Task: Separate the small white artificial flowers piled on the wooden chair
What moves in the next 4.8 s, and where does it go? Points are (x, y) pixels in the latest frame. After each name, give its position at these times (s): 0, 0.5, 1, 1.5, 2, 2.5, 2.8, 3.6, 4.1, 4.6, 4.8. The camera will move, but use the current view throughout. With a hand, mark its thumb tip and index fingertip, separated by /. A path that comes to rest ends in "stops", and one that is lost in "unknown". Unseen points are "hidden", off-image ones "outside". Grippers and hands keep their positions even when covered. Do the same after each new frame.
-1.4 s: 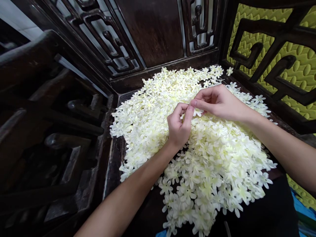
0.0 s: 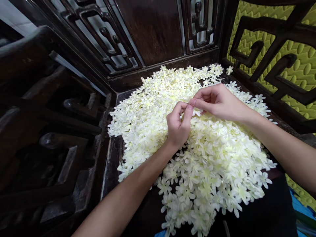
small white artificial flower: (196, 110) (195, 110) (195, 110) (196, 111) (195, 111) (194, 108) (194, 107) (192, 106) (193, 107) (190, 106) (190, 106)
left hand: (192, 106)/(190, 115) (192, 106)/(191, 115) (192, 106)/(191, 115) (192, 105)/(190, 116) (192, 106)/(190, 115) (187, 103)/(189, 116) (195, 106)/(194, 111) (195, 106)/(195, 113) (200, 108)/(196, 114) (193, 106)/(197, 113) (193, 106)/(197, 112)
right hand: (189, 105)/(194, 111) (188, 105)/(194, 111) (188, 105)/(194, 112) (188, 105)/(193, 111) (189, 105)/(193, 111) (188, 105)/(192, 110) (189, 100)/(189, 103) stops

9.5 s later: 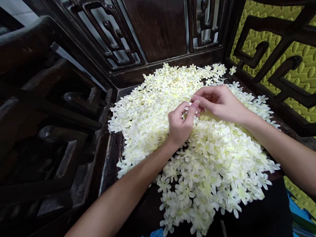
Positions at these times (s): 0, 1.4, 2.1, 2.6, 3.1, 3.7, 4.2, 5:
left hand: (198, 104)/(200, 112) (186, 99)/(191, 106) (188, 101)/(195, 96) (188, 99)/(190, 106) (189, 100)/(191, 106) (190, 100)/(192, 106) (188, 100)/(183, 103) (190, 103)/(193, 102)
right hand: (191, 101)/(191, 107) (194, 110)/(194, 107) (192, 111)/(191, 113) (195, 111)/(192, 110) (194, 110)/(194, 110) (196, 111)/(196, 112) (196, 109)/(199, 110) (192, 111)/(191, 110)

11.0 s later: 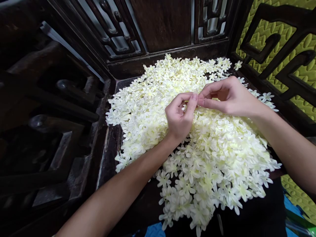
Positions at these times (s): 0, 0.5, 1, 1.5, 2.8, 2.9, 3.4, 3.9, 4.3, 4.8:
small white artificial flower: (197, 98) (197, 98) (197, 99) (197, 99) (194, 99) (194, 99) (195, 92) stops
left hand: (197, 97)/(199, 101) (197, 97)/(199, 101) (197, 97)/(200, 101) (197, 97)/(200, 101) (193, 96)/(199, 96) (193, 95)/(199, 95) (194, 98)/(196, 93) (193, 96)/(193, 90) (193, 97)/(193, 94) (194, 97)/(194, 94)
right hand: (197, 108)/(198, 108) (198, 108)/(198, 108) (198, 109)/(198, 108) (198, 109)/(198, 109) (196, 107)/(196, 107) (196, 109)/(196, 107) (198, 102)/(198, 101) (197, 104)/(197, 104) (196, 102)/(199, 103) (199, 101)/(199, 101)

